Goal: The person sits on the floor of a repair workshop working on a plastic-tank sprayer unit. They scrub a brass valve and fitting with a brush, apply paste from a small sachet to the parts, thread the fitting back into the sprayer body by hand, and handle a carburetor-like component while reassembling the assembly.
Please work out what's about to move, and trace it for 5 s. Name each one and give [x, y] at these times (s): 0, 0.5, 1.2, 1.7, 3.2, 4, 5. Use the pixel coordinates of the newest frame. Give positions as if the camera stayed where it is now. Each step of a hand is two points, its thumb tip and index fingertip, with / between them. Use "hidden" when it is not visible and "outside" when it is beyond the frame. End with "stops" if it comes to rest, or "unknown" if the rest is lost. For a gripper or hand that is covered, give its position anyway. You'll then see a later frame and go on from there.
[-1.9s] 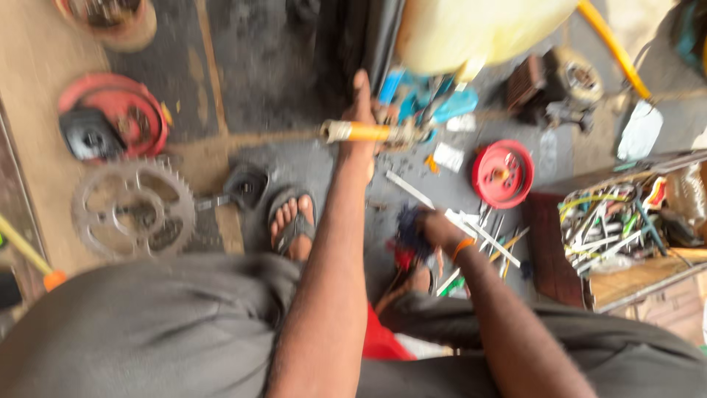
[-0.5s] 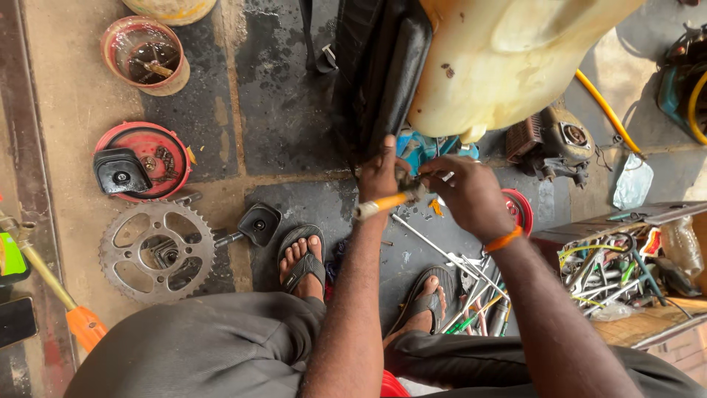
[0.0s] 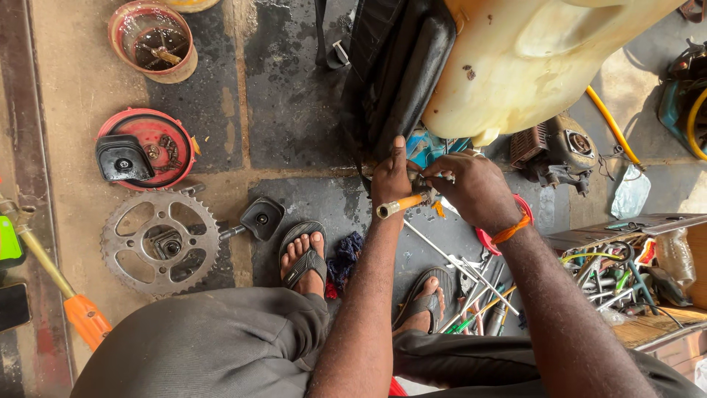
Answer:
brass valve assembly with orange hose: [418, 198] [419, 197] [408, 196] [374, 188] [378, 187] [412, 194] [413, 196]
yellow screwdriver with green handle: hidden hidden hidden hidden [576, 368] [508, 214] [504, 217]
left hand: [399, 134]/[420, 172] [390, 140]/[413, 174] [385, 139]/[409, 175] [364, 132]/[378, 160] [368, 134]/[381, 162] [404, 136]/[414, 173] [400, 135]/[415, 174]
right hand: [429, 181]/[429, 175] [429, 179]/[433, 174] [422, 163]/[433, 182] [547, 340]/[515, 319] [565, 391]/[566, 378] [528, 236]/[532, 212] [522, 240]/[527, 218]

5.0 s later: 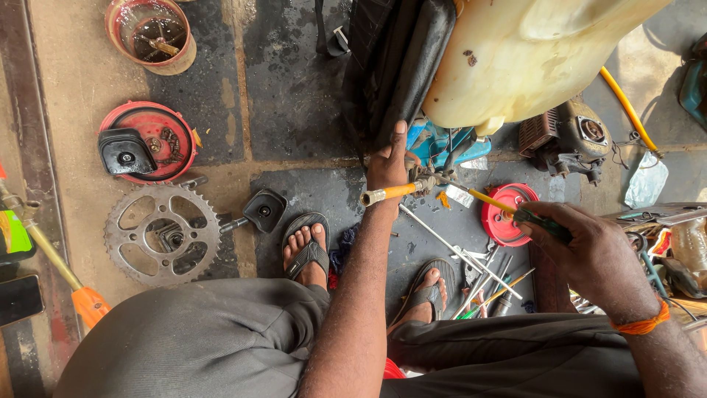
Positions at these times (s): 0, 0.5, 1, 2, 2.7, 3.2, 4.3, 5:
yellow screwdriver with green handle: [508, 209] [509, 198] [504, 183] [502, 202] [503, 197] [502, 183] [501, 195] [485, 187]
right hand: [527, 233]/[532, 210] [532, 224]/[528, 197] [529, 190]/[523, 173] [518, 217]/[521, 209] [513, 214]/[511, 202] [524, 190]/[509, 178] [511, 191]/[515, 209] [528, 208]/[499, 174]

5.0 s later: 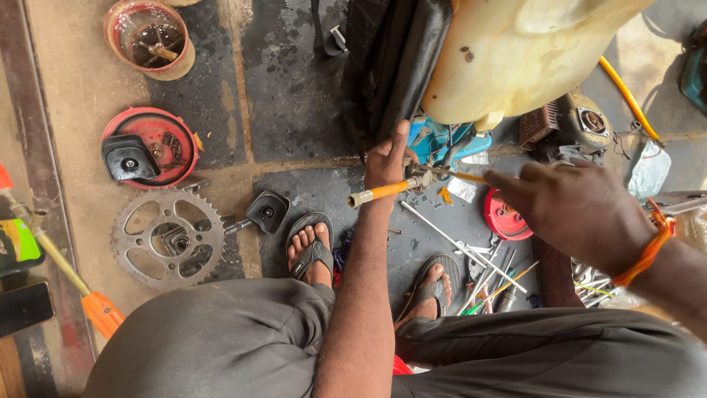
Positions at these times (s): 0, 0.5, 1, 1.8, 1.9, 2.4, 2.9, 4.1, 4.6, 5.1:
yellow screwdriver with green handle: [486, 181] [500, 194] [494, 215] [486, 209] [492, 209] [491, 204] [481, 206] [484, 218] [482, 198] [490, 212]
right hand: [529, 201]/[500, 168] [532, 220]/[523, 193] [514, 238]/[505, 214] [524, 242]/[497, 205] [513, 230]/[505, 210] [510, 206]/[505, 204] [489, 214]/[495, 219] [489, 224]/[491, 208] [503, 216]/[491, 202] [490, 210]/[495, 227]

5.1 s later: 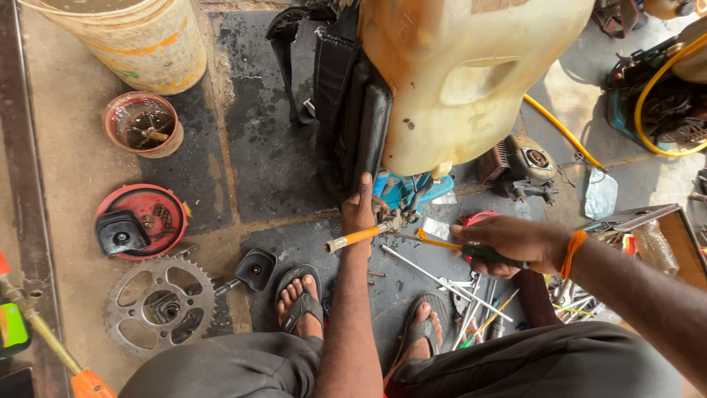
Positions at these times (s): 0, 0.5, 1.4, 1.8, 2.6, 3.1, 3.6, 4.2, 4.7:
brass valve assembly with orange hose: [380, 229] [382, 228] [383, 227] [382, 228] [375, 224] [334, 218] [341, 220] [373, 224] [380, 220]
yellow screwdriver with green handle: [458, 248] [454, 248] [450, 245] [456, 249] [543, 252] [520, 334] [514, 317] stops
long T-handle socket wrench: hidden hidden hidden hidden hidden [454, 301] [461, 290] [665, 254] [543, 214]
left hand: [367, 176]/[382, 210] [368, 176]/[384, 210] [380, 177]/[388, 197] [380, 175]/[388, 196] [364, 174]/[378, 206] [322, 180]/[351, 205] [337, 183]/[358, 203] [354, 179]/[380, 204] [365, 178]/[377, 194]
right hand: [459, 245]/[466, 261] [468, 259]/[467, 247] [484, 266]/[463, 231] [466, 261]/[467, 246] [550, 267]/[543, 254] [508, 345]/[516, 339] [458, 301]/[465, 305] [643, 277]/[626, 286] [689, 190]/[661, 231]

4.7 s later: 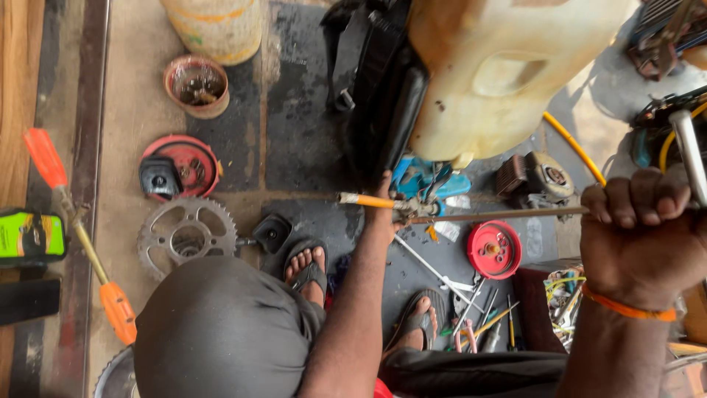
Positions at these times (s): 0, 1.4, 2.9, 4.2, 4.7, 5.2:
brass valve assembly with orange hose: [395, 205] [399, 203] [408, 210] [424, 221] [433, 220] [398, 207]
long T-handle socket wrench: [552, 212] [554, 230] [545, 200] [551, 220] [534, 221] [493, 280]
left hand: [389, 162]/[397, 182] [393, 167]/[401, 179] [405, 163]/[408, 189] [433, 178]/[423, 199] [434, 179]/[421, 203] [366, 179]/[391, 197]
right hand: [693, 198]/[662, 233] [647, 203]/[633, 197] [695, 188]/[682, 223] [602, 209]/[661, 209] [582, 210]/[642, 205] [600, 323]/[590, 332]

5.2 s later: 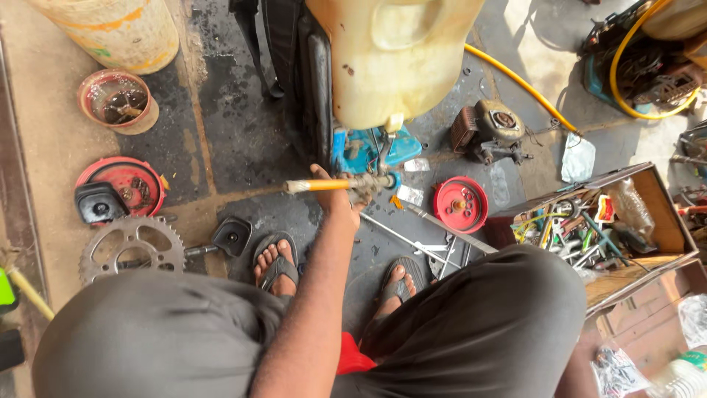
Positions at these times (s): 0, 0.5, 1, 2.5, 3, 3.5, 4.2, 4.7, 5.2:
brass valve assembly with orange hose: [351, 184] [349, 175] [368, 173] [433, 161] [439, 170] [438, 176] [438, 168] [444, 171] [437, 179]
long T-handle socket wrench: [464, 235] [429, 231] hidden hidden hidden hidden hidden hidden hidden
clear sachet with red contents: hidden hidden hidden hidden hidden hidden outside [438, 231] [437, 236]
left hand: [312, 162]/[343, 175] [329, 163]/[354, 158] [320, 167]/[345, 163] [402, 155]/[417, 166] [432, 177]/[443, 185] [441, 171]/[457, 184] [442, 161]/[459, 179] [435, 177]/[445, 194] [435, 183]/[427, 189]
right hand: [570, 254]/[562, 266] [539, 263]/[535, 254] [382, 211]/[365, 191] [428, 188]/[430, 163] [437, 202]/[437, 180] [425, 123]/[419, 112] outside [455, 236]/[464, 233] [460, 225]/[478, 251]

